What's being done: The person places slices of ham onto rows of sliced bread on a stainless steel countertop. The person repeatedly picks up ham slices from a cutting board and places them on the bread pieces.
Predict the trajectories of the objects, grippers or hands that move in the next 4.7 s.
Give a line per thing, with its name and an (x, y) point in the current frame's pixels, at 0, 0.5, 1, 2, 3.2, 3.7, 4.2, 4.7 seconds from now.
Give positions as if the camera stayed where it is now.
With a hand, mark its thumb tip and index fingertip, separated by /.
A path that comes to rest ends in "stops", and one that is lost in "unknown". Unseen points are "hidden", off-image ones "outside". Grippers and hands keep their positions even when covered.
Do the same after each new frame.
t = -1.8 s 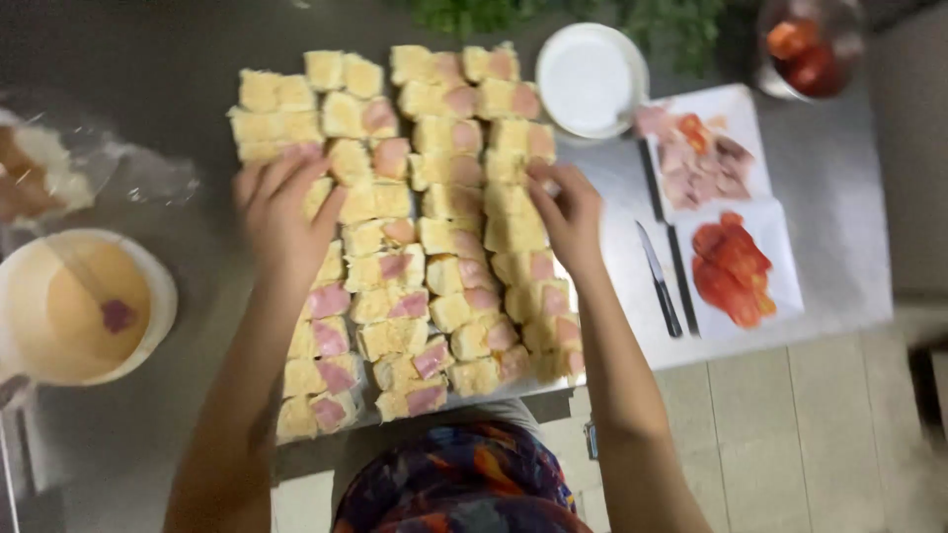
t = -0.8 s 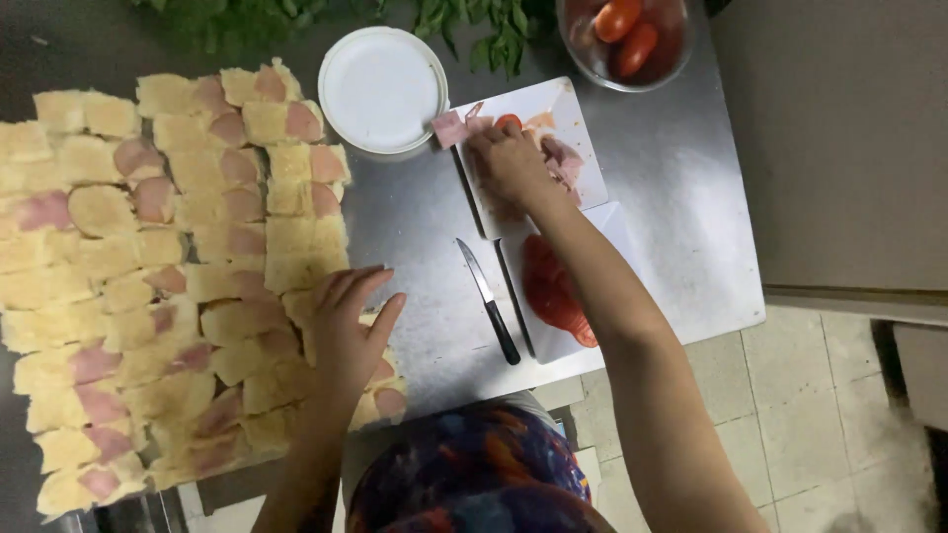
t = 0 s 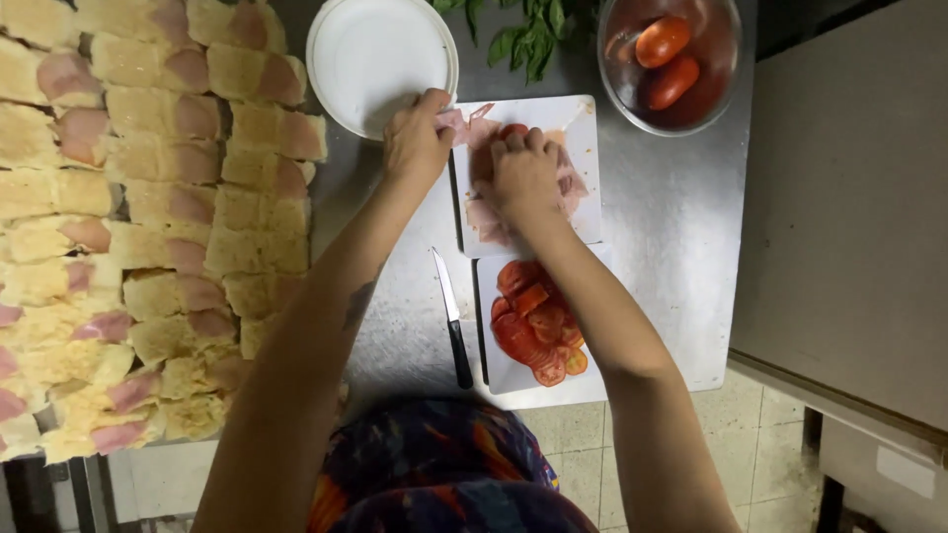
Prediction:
pink square ham slice: (452, 126) (474, 183) (445, 177) outside outside outside outside hidden
left hand: (448, 129)/(448, 104) (474, 179)/(485, 169) (430, 155)/(448, 143) outside outside outside outside outside
right hand: (479, 180)/(500, 154) (505, 150)/(514, 144) (471, 186)/(457, 167) outside outside outside outside (59, 283)/(66, 286)

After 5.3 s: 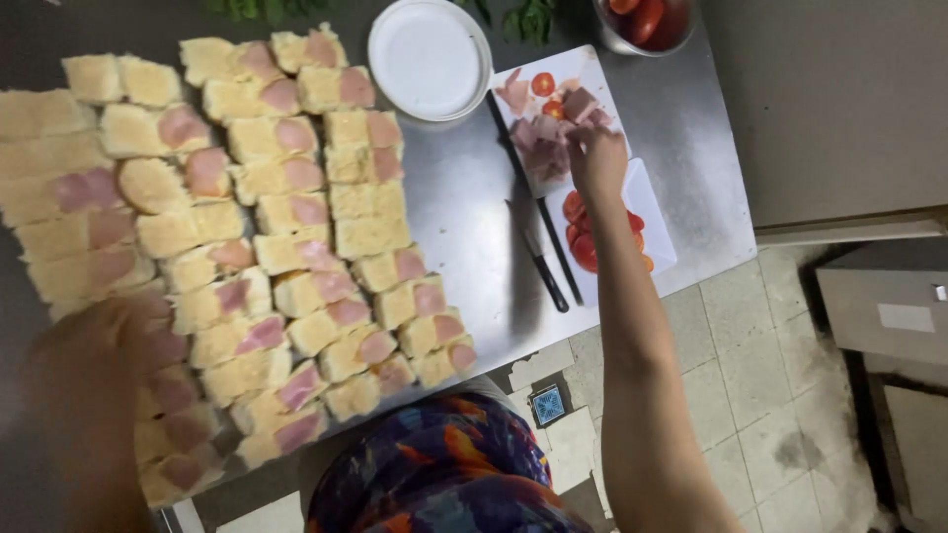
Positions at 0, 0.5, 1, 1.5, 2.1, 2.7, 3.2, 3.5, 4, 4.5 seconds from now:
thin ham scrap: hidden (517, 89) (457, 151) (61, 353) outside (29, 289) hidden hidden hidden hidden
left hand: (146, 318)/(164, 317) (249, 347)/(233, 351) (325, 293)/(313, 274) (35, 356)/(27, 343) outside (35, 283)/(34, 279) (95, 278)/(88, 285) (86, 229)/(124, 252) (106, 292)/(121, 268) (285, 305)/(283, 282)
right hand: (568, 140)/(569, 135) (519, 78)/(527, 93) (456, 149)/(464, 150) (68, 348)/(68, 335) (127, 311)/(119, 302) (119, 310)/(118, 298) (114, 322)/(122, 313) (202, 308)/(208, 300) (580, 183)/(576, 176) (549, 116)/(559, 117)

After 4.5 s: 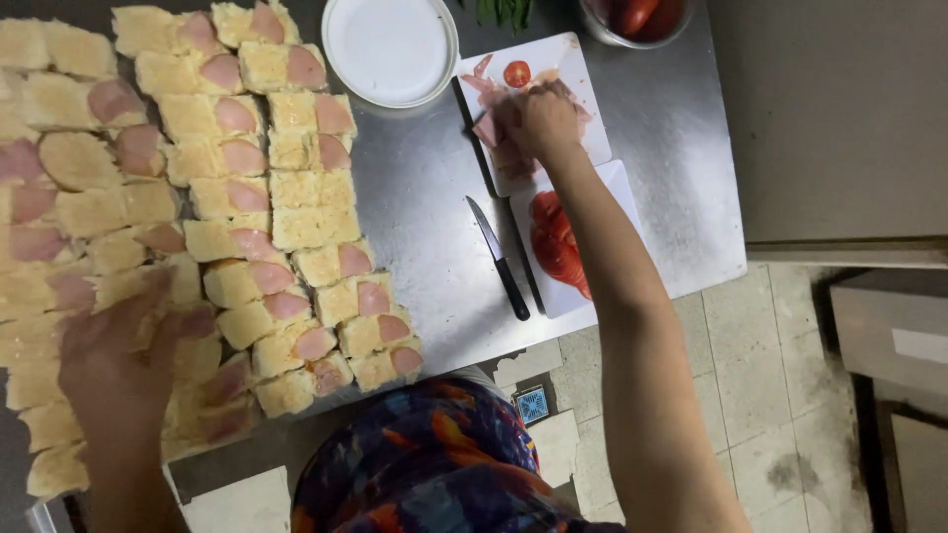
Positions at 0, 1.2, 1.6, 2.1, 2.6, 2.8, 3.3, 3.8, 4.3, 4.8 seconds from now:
pale ham slice: hidden (514, 108) (344, 249) (164, 324) (117, 283) (27, 264) outside outside outside outside
thin pink ham piece: hidden hidden hidden hidden (146, 256) outside outside outside outside outside
left hand: (169, 306)/(167, 282) (268, 294)/(253, 274) (331, 249)/(326, 226) (136, 327)/(136, 311) (88, 293)/(68, 264) outside outside outside outside outside
right hand: (512, 113)/(525, 116) (529, 102)/(523, 90) (365, 230)/(352, 210) (514, 119)/(504, 101) (191, 225)/(192, 207) outside/(19, 248) outside outside outside outside

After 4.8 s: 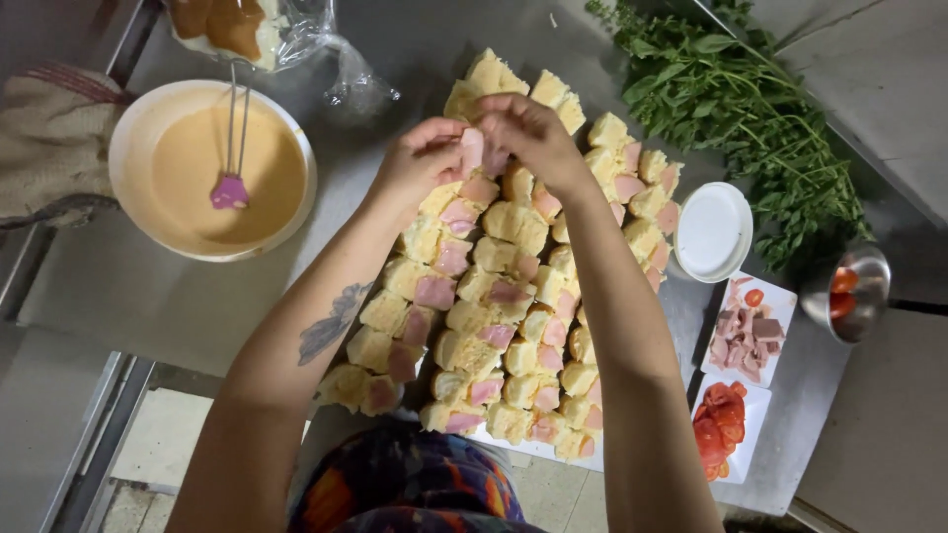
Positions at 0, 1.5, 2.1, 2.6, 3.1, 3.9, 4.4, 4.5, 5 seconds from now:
pale ham slice: (471, 148) hidden (581, 108) stops
thin pink ham piece: (495, 145) hidden hidden hidden (516, 123) stops
small folded ham piece: hidden hidden hidden (771, 326) (834, 362) (670, 334) (678, 364) (678, 361) (602, 161)
left hand: (466, 148)/(470, 133) (565, 90)/(553, 89) (606, 241)/(606, 231) (617, 301)/(609, 285) (659, 332)/(649, 318) (584, 163)/(589, 174) (576, 100)/(589, 107) (571, 96)/(589, 93) (553, 73)/(542, 57)
right hand: (486, 128)/(481, 114) (755, 407)/(757, 412) (761, 333)/(758, 319) (774, 324)/(774, 330) (840, 361)/(840, 369) (678, 326)/(677, 326) (683, 364)/(683, 362) (682, 361)/(682, 358) (602, 161)/(604, 167)

